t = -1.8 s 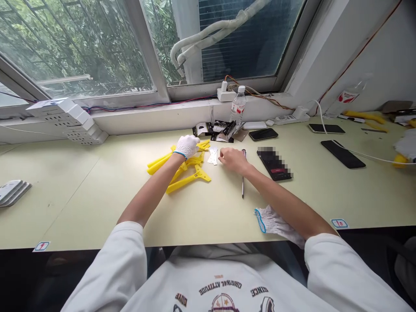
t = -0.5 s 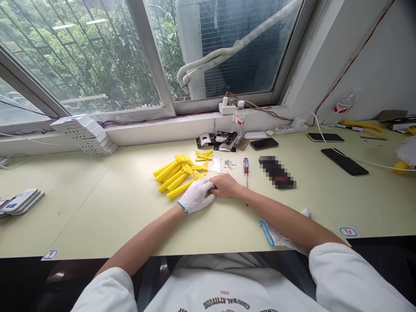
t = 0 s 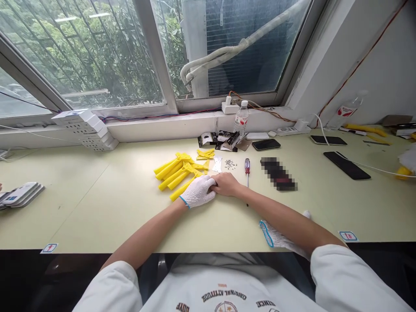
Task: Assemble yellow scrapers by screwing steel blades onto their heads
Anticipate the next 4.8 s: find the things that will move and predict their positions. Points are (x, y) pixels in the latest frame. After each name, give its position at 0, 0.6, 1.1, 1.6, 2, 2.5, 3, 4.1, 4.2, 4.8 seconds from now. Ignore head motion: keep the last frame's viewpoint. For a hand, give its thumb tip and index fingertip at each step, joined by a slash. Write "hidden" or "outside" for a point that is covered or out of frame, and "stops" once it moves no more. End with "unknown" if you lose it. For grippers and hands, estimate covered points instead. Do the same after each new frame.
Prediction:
yellow scraper handle: (185, 186) (185, 186) (185, 186) (200, 181) (197, 202) (198, 201) (197, 201) (193, 201) stops
steel scraper blade: hidden hidden hidden hidden hidden hidden (214, 165) (202, 175) stops
left hand: (212, 190)/(213, 189) (211, 190)/(213, 189) (210, 190)/(213, 188) (200, 183)/(199, 179) (212, 192)/(210, 199) (213, 189)/(212, 192) (212, 186)/(212, 190) (206, 176)/(204, 179) (207, 177)/(205, 179) (208, 180)/(204, 182)
right hand: (211, 187)/(213, 185) (210, 187)/(213, 185) (211, 186)/(213, 185) (213, 187)/(217, 187) (217, 172)/(220, 166) (217, 170)/(222, 169) (223, 169)/(222, 169) (211, 180)/(215, 183) (211, 181)/(216, 184) (212, 183)/(216, 187)

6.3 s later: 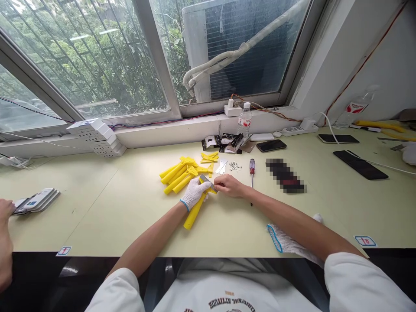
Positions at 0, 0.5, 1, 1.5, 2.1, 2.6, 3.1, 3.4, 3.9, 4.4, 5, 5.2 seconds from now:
steel scraper blade: (208, 182) (210, 184) (212, 181) (218, 184) (219, 186) (220, 187) (219, 184) (219, 179) (215, 187) stops
left hand: (213, 184)/(209, 186) (213, 183)/(208, 187) (215, 188)/(213, 185) (213, 189)/(211, 187) (213, 187)/(213, 188) (214, 189)/(215, 189) (212, 189)/(218, 182) (212, 186)/(214, 184) (217, 193)/(219, 190) (217, 191)/(217, 191) stops
right hand: (216, 187)/(221, 190) (219, 177)/(215, 178) (214, 183)/(207, 178) (215, 181)/(209, 180) (217, 181)/(211, 180) (217, 180)/(211, 179) (219, 180)/(223, 184) (218, 179)/(223, 182) (215, 187)/(219, 189) (215, 188)/(224, 190) stops

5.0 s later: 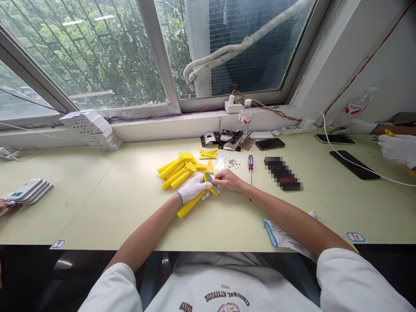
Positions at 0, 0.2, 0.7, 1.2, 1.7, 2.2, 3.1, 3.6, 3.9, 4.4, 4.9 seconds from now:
yellow blade clamp plate: hidden hidden hidden hidden (227, 169) (217, 177) (212, 185) stops
right hand: (213, 182)/(221, 186) (213, 183)/(220, 187) (216, 171)/(215, 175) (212, 175)/(212, 176) (227, 155)/(227, 162) (218, 170)/(217, 169) (209, 179)/(211, 179) (211, 181)/(212, 181) (211, 180)/(213, 181) (225, 161)/(225, 161) (229, 163)/(227, 163)

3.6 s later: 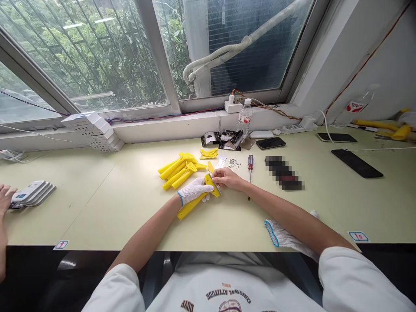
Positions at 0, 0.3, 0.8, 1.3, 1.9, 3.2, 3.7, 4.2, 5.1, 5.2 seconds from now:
right hand: (211, 181)/(213, 181) (211, 180)/(214, 181) (225, 161)/(225, 161) (230, 163)/(228, 163) (232, 162)/(228, 163) (231, 162)/(228, 164) (209, 177)/(207, 179) (208, 179)/(208, 182) (207, 183)/(207, 179) (207, 184)/(207, 179)

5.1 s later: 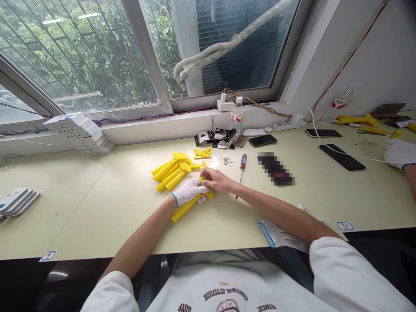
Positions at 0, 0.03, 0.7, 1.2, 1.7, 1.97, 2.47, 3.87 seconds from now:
yellow scraper handle: (190, 204) (190, 204) (189, 204) (190, 204) (189, 204) (189, 204) hidden (197, 191)

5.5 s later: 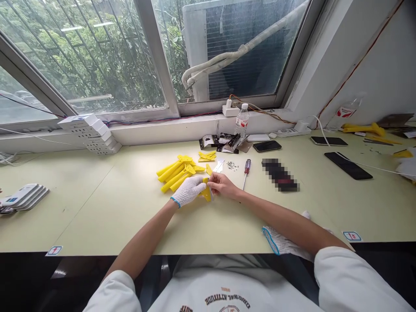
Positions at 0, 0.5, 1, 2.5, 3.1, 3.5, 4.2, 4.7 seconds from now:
yellow blade clamp plate: (207, 192) (207, 192) (216, 189) (214, 192) (216, 197) (219, 200) stops
left hand: (205, 184)/(197, 189) (206, 184)/(199, 189) (212, 189)/(214, 189) (211, 192)/(212, 193) (214, 198)/(216, 198) stops
right hand: (206, 184)/(211, 184) (205, 184)/(211, 184) (231, 167)/(231, 168) (213, 191)/(215, 190) (215, 197)/(219, 194) (221, 201)/(219, 197) (226, 196)/(219, 198) (228, 186)/(223, 186)

